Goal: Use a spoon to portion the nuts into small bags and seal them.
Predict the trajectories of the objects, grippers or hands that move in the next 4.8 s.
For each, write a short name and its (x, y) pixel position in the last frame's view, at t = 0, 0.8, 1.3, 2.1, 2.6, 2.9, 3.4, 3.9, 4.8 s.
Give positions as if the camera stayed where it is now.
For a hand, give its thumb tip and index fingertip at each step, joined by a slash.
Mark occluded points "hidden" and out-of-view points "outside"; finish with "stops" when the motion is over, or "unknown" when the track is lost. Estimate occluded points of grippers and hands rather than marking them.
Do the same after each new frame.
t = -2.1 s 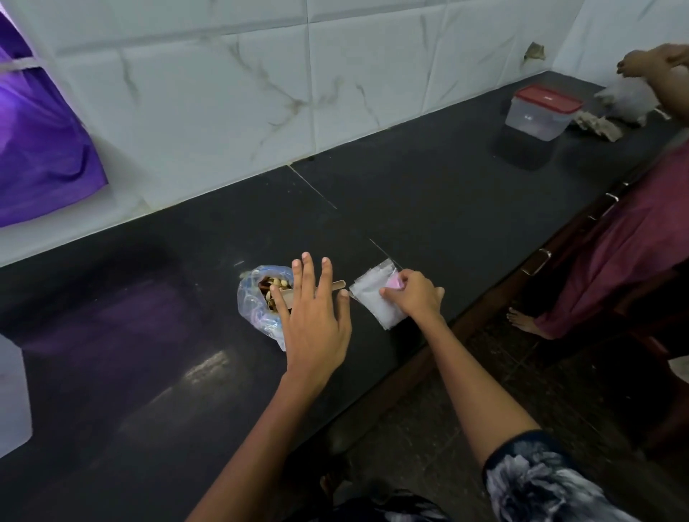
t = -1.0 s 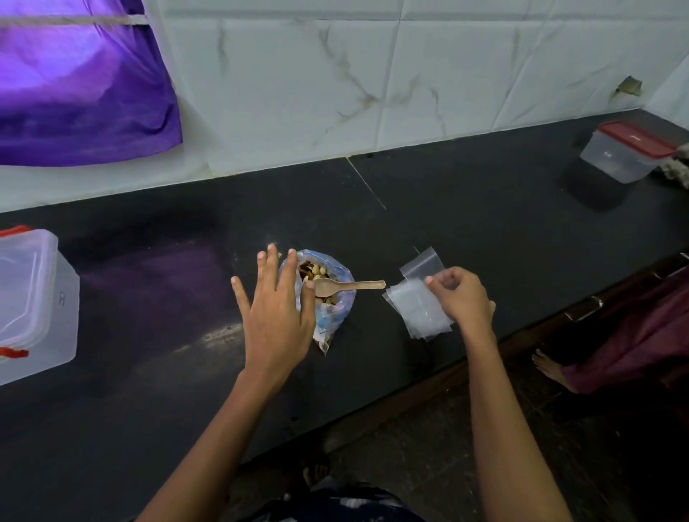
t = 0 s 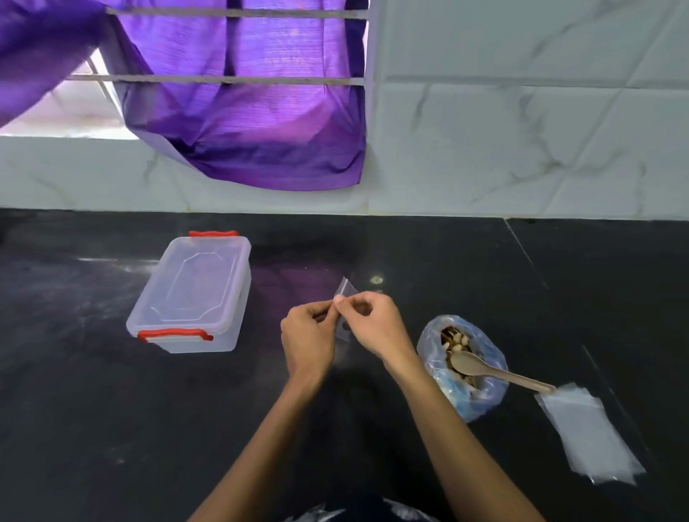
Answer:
small clear zip bag: (344, 306) (373, 303) (360, 319) (364, 329) (371, 327) (366, 322) (363, 326) (374, 340) (388, 345)
left hand: (337, 299)/(342, 297) (365, 301)/(371, 306) (361, 313)/(366, 316) (364, 303)/(361, 324) (369, 303)/(364, 319) (388, 355)/(379, 291) (385, 346)/(382, 311) (394, 355)/(389, 326) (415, 361)/(402, 330)
right hand: (334, 296)/(338, 307) (361, 312)/(360, 312) (363, 316)/(362, 321) (363, 308)/(363, 308) (385, 324)/(365, 326) (375, 316)/(358, 323) (372, 338)/(366, 340) (364, 357)/(361, 348) (480, 326)/(471, 305)

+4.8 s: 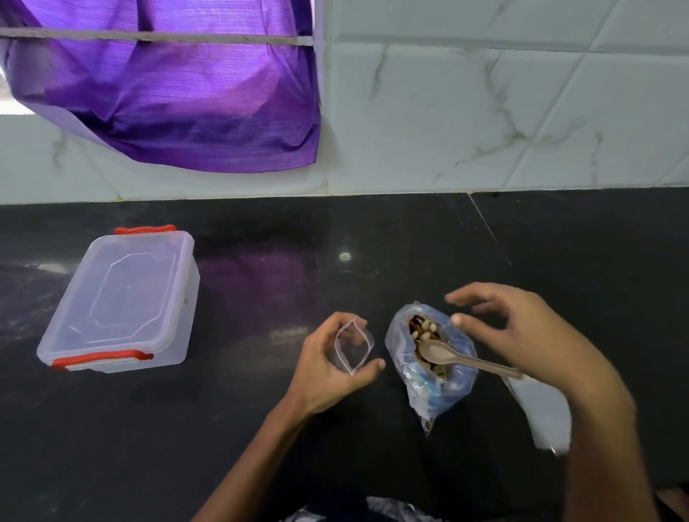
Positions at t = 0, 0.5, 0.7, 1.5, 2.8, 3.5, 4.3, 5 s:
beige spoon: (468, 362) (477, 352) (467, 348) (476, 340) (491, 359) (460, 336) (465, 352) (463, 360)
small clear zip bag: (353, 346) (369, 361) (372, 361) (387, 367) (391, 359) (396, 352) (394, 362) (398, 369)
left hand: (382, 361)/(367, 328) (406, 381)/(386, 341) (410, 382)/(389, 344) (417, 382)/(406, 341) (424, 379)/(405, 340) (431, 364)/(410, 331) (418, 370)/(405, 340) (422, 382)/(410, 351)
right hand: (449, 321)/(438, 298) (489, 348)/(487, 346) (457, 335)/(453, 342) (481, 333)/(470, 352) (523, 363)/(496, 361) (446, 340)/(435, 353) (457, 359)/(447, 369) (482, 362)/(460, 367)

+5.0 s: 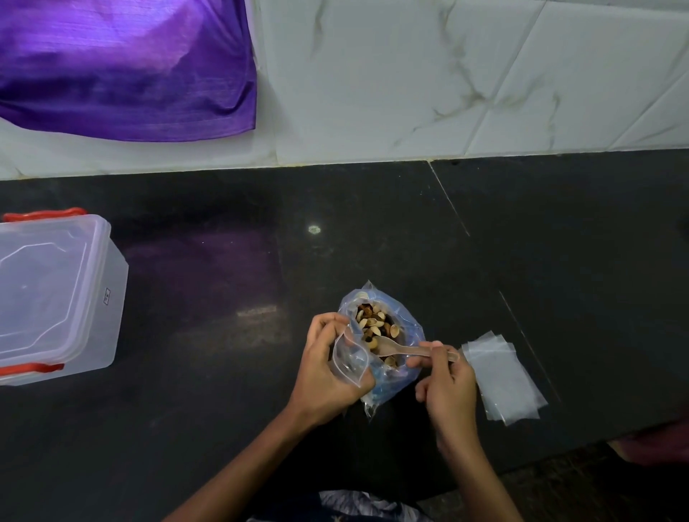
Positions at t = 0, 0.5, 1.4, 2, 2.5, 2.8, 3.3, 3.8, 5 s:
beige spoon: (411, 351) (406, 356) (411, 345) (373, 361) (402, 341) (404, 340) (397, 345) (412, 354) (369, 364)
small clear zip bag: (350, 358) (353, 362) (347, 347) (345, 347) (341, 359) (344, 360) (344, 358) (345, 356) (340, 346)
left hand: (375, 370)/(363, 338) (378, 370)/(364, 336) (380, 355)/(359, 324) (381, 355)/(356, 326) (364, 365)/(352, 338) (370, 369)/(355, 341) (371, 367)/(361, 335) (372, 367)/(357, 336) (374, 353)/(349, 320)
right hand: (437, 343)/(415, 349) (426, 358)/(409, 357) (452, 336)/(421, 341) (374, 380)/(366, 355) (398, 352)/(394, 350) (405, 348)/(397, 345) (414, 340)/(398, 342) (435, 356)/(417, 350) (379, 386)/(367, 363)

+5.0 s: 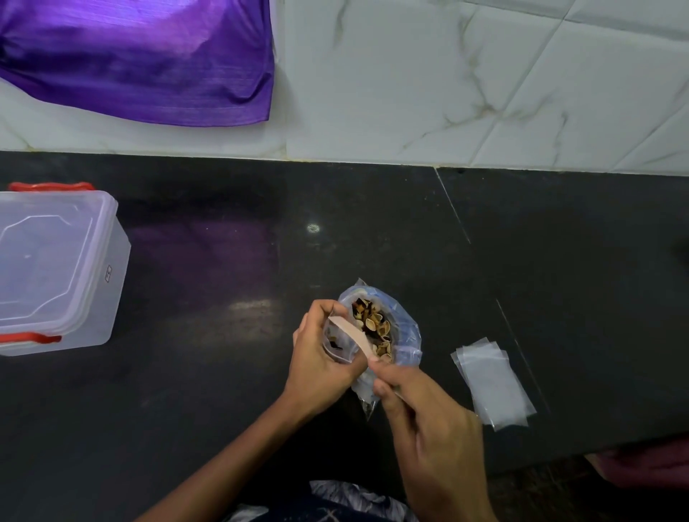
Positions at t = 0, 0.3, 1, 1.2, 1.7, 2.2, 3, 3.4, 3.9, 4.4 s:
beige spoon: (370, 354) (427, 344) (406, 360) stops
small clear zip bag: (339, 339) (337, 339) (316, 337) (303, 337) (242, 302) (239, 326) (205, 327) (217, 318) (217, 314) (225, 318)
left hand: (371, 348)/(350, 313) (369, 347)/(349, 319) (343, 348)/(335, 313) (320, 353)/(319, 282) (244, 292)/(244, 255) (219, 287)/(220, 305) (186, 291)/(204, 303) (214, 291)/(230, 292) (217, 285)/(224, 295) (213, 301)/(232, 297)
right hand: (379, 377)/(367, 354) (449, 355)/(430, 350) (462, 338)/(475, 333) (390, 302)/(393, 292) (231, 280)/(251, 286) (240, 285)/(235, 292) (230, 286)/(220, 297) (227, 284)/(217, 283) (243, 282)/(234, 283) (244, 278)/(229, 301)

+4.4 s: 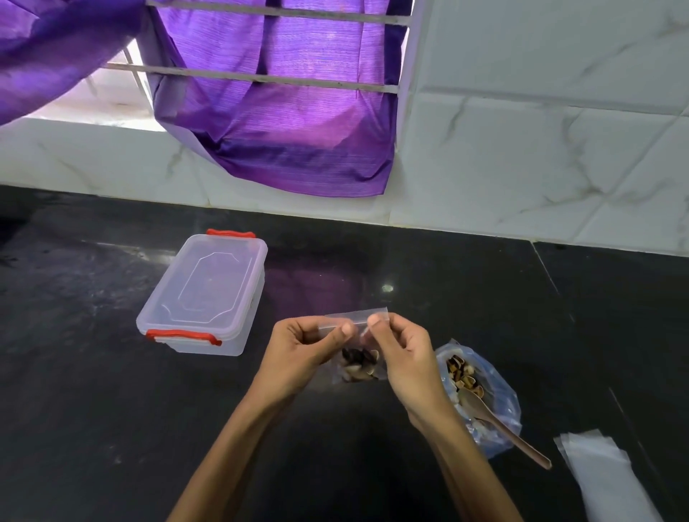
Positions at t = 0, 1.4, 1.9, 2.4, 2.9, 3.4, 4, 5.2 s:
small clear zip bag: (356, 346) (316, 314) (307, 301) stops
small clear zip bag: hidden hidden hidden hidden hidden (600, 475) (617, 485) (398, 345)
left hand: (351, 330)/(360, 330) (295, 307)/(295, 306) (283, 292)/(287, 289) (301, 299)/(286, 283) (462, 355)/(457, 328) (601, 429)/(581, 393) (543, 393)/(531, 368) (388, 325)/(389, 326)
right hand: (370, 317)/(356, 333) (323, 318)/(328, 313) (315, 295)/(324, 296) (335, 295)/(342, 296) (565, 368)/(576, 371) (591, 475)/(624, 478) (616, 482)/(618, 484) (405, 330)/(398, 333)

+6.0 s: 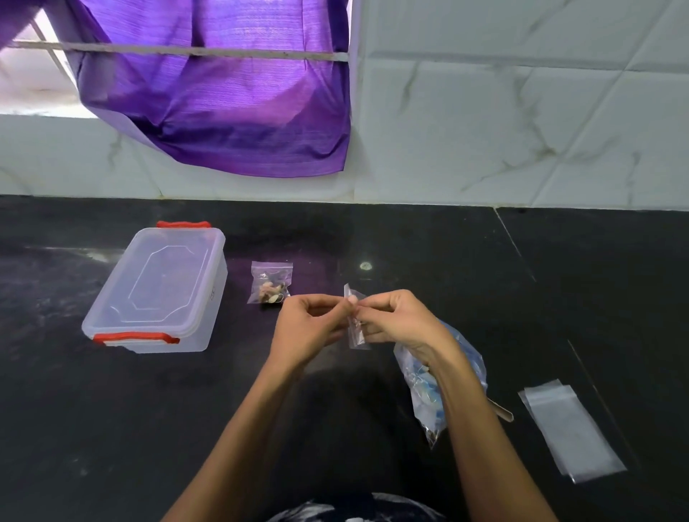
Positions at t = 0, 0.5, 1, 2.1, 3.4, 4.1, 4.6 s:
beige spoon: (495, 407) (495, 407) (495, 407) (495, 407) (463, 362) (464, 377) (468, 382)
small clear zip bag: (354, 317) (357, 333) (342, 330) (347, 330) (389, 369) stops
left hand: (353, 297)/(357, 304) (342, 312)/(351, 322) (339, 298)/(340, 326) (375, 347)/(371, 310) (417, 387)/(405, 359) (423, 391)/(418, 352) (422, 392)/(410, 363)
right hand: (348, 310)/(341, 313) (337, 321)/(339, 323) (342, 315)/(346, 322) (358, 323)/(347, 317) (467, 359)/(460, 359) (479, 374)/(471, 374) (481, 388)/(472, 380)

